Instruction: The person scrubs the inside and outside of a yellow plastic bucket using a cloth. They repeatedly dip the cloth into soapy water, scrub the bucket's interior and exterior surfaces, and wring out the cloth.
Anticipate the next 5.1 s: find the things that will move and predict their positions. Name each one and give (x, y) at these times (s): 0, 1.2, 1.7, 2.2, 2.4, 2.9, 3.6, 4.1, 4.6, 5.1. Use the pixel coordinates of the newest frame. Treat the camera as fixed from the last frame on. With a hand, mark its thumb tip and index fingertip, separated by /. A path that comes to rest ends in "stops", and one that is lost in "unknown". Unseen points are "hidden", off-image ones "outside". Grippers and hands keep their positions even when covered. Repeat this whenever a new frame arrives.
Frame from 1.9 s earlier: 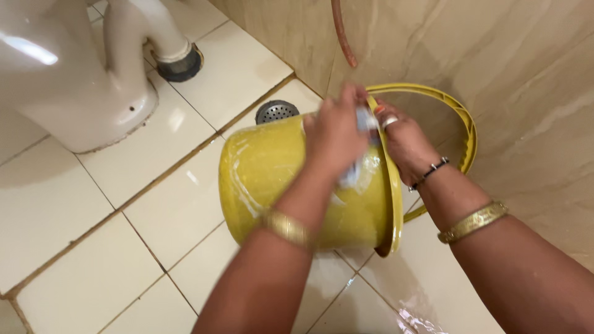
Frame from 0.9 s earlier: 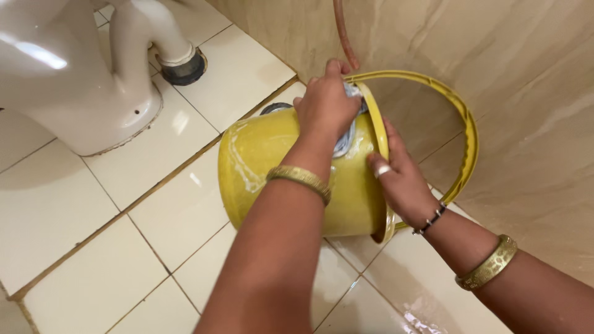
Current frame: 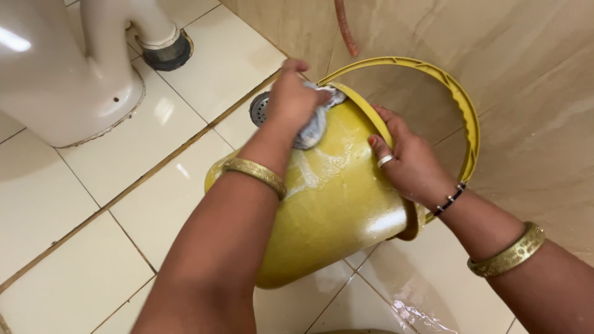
yellow plastic bucket: (317, 187) (318, 191) (323, 194) (322, 195) (324, 191) (320, 192) (319, 188) (324, 180) (333, 193) (327, 186)
blue-grey soapy cloth: (314, 119) (341, 149) (320, 126) (352, 154) (318, 118) (352, 148) (351, 137) (336, 125) (335, 139) (316, 180)
left hand: (334, 95)/(313, 60) (353, 139)/(357, 119) (336, 103)/(333, 95) (358, 139)/(356, 116) (331, 96)/(325, 88) (354, 133)/(355, 118) (349, 153)/(352, 138) (345, 129)/(351, 118) (337, 141)/(343, 129) (314, 189)/(320, 176)
right hand: (372, 139)/(378, 109) (373, 137)/(377, 107) (375, 136)/(378, 106) (372, 133)/(374, 99) (370, 130)/(377, 104) (374, 114)/(370, 98) (372, 110)/(366, 95) (372, 113)/(370, 92) (365, 118)/(364, 98) (370, 111)/(368, 93)

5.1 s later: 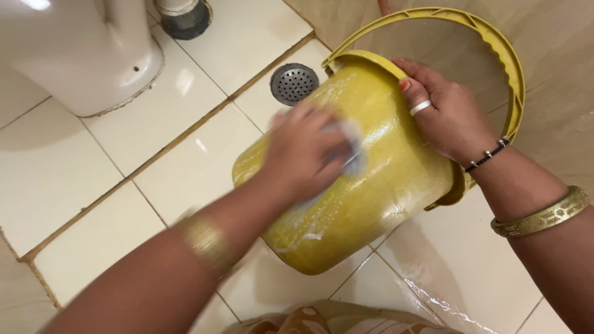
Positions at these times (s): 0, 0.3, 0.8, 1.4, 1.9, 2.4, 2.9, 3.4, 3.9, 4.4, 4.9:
yellow plastic bucket: (351, 163) (346, 160) (354, 165) (347, 145) (372, 190) (382, 173) (381, 176) (380, 182) (385, 188) stops
blue-grey soapy cloth: (342, 156) (340, 143) (365, 121) (344, 146) (332, 166) (362, 179) (388, 184) (397, 173) (413, 130) (404, 109) (409, 109)
left hand: (339, 165)/(346, 152) (336, 151)/(342, 136) (374, 103)/(376, 92) (344, 155)/(351, 140) (341, 165)/(334, 152) (363, 188)/(365, 177) (380, 198)/(389, 193) (385, 189)/(400, 179) (404, 152)/(414, 141) (404, 127)/(403, 124) (406, 136)/(413, 130)
right hand: (404, 83)/(401, 64) (407, 84)/(403, 63) (405, 85)/(402, 67) (430, 125)/(444, 93) (408, 97)/(401, 82) (421, 80)/(421, 70) (417, 83)/(421, 76) (415, 88)/(416, 81) (417, 91)/(420, 85) (418, 99)/(414, 87) (417, 89)/(417, 83)

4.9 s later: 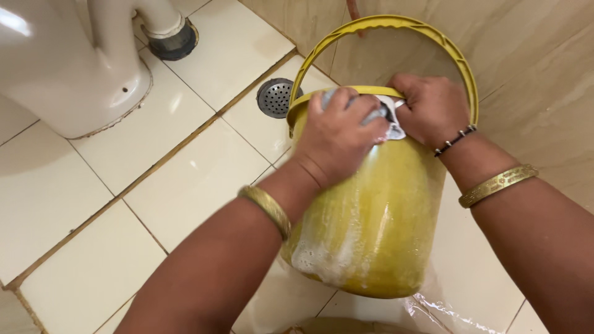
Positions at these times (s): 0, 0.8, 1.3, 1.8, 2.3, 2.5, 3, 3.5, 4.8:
yellow plastic bucket: (365, 192) (363, 191) (362, 188) (360, 184) (351, 186) (348, 185) (349, 190) (352, 190) (336, 180)
blue-grey soapy cloth: (379, 115) (381, 167) (339, 99) (324, 92) (323, 90) (356, 94) (331, 99) (316, 93) (311, 87)
left hand: (378, 140)/(384, 134) (376, 185)/(380, 181) (347, 111)/(342, 106) (337, 89)/(311, 71) (329, 92)/(313, 72) (353, 98)/(351, 86) (339, 101)/(325, 87) (330, 91)/(307, 77) (318, 83)/(304, 68)
right hand: (387, 97)/(388, 91) (389, 101)/(398, 99) (377, 97)/(387, 95) (379, 93)/(382, 77) (371, 97)/(376, 90) (379, 105)/(377, 82) (384, 107)/(392, 99) (375, 103)/(387, 97) (390, 88)/(395, 62)

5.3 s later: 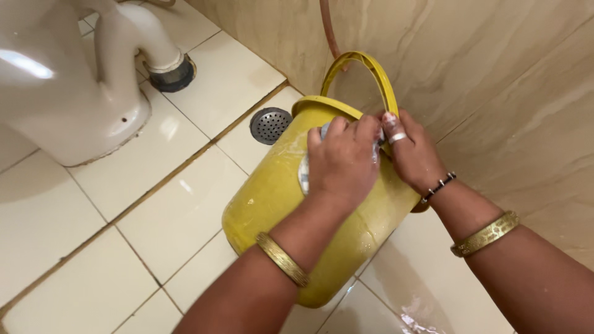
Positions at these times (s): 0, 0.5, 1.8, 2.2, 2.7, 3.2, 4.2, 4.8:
blue-grey soapy cloth: (325, 153) (322, 104) (331, 117) (337, 168) (331, 172) (328, 177) (290, 218) (298, 203)
left hand: (374, 147)/(373, 129) (336, 104)/(317, 90) (337, 121)/(328, 104) (348, 166)/(346, 162) (338, 169)/(341, 168) (332, 175)/(333, 171) (308, 243)/(314, 235) (320, 222)/(325, 218)
right hand: (388, 114)/(380, 120) (386, 114)/(385, 127) (374, 113)/(377, 122) (361, 121)/(379, 132) (367, 114)/(374, 124) (364, 114)/(371, 118) (359, 116)/(365, 119) (361, 117)/(367, 122)

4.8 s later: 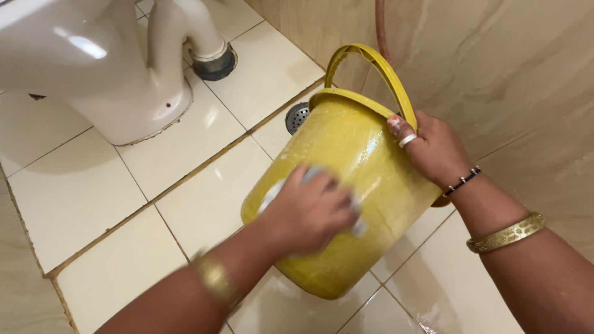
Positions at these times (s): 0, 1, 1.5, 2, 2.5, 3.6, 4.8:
yellow plastic bucket: (343, 192) (421, 243) (391, 232) (394, 238) (393, 240) (390, 228) (347, 195)
blue-grey soapy cloth: (320, 199) (380, 211) (364, 141) (363, 145) (360, 146) (382, 225) (365, 137)
left hand: (340, 221)/(346, 218) (383, 215)/(378, 206) (369, 141)/(363, 139) (372, 144)/(364, 142) (369, 144)/(362, 143) (410, 259)/(413, 256) (375, 122)/(365, 106)
right hand: (393, 119)/(398, 124) (438, 161)/(442, 153) (404, 135)/(409, 129) (404, 138)/(409, 127) (402, 141)/(405, 128) (412, 134)/(417, 123) (404, 119)/(399, 116)

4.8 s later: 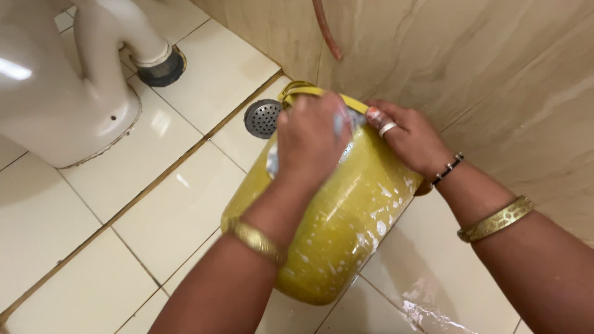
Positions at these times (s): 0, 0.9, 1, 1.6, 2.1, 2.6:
yellow plastic bucket: (325, 195) (317, 190) (316, 191) (321, 183) (317, 172) (309, 159)
blue-grey soapy cloth: (334, 135) (318, 130) (325, 147) (269, 143) (264, 186) (233, 234)
left hand: (342, 119)/(329, 104) (325, 130)/(322, 126) (323, 140)/(321, 138) (275, 136)/(269, 137) (301, 182)/(294, 173) (222, 209)/(223, 202)
right hand: (370, 113)/(365, 110) (355, 104)/(355, 101) (353, 103)/(354, 100) (349, 99)/(354, 96) (343, 110)/(354, 105) (320, 176)/(312, 148)

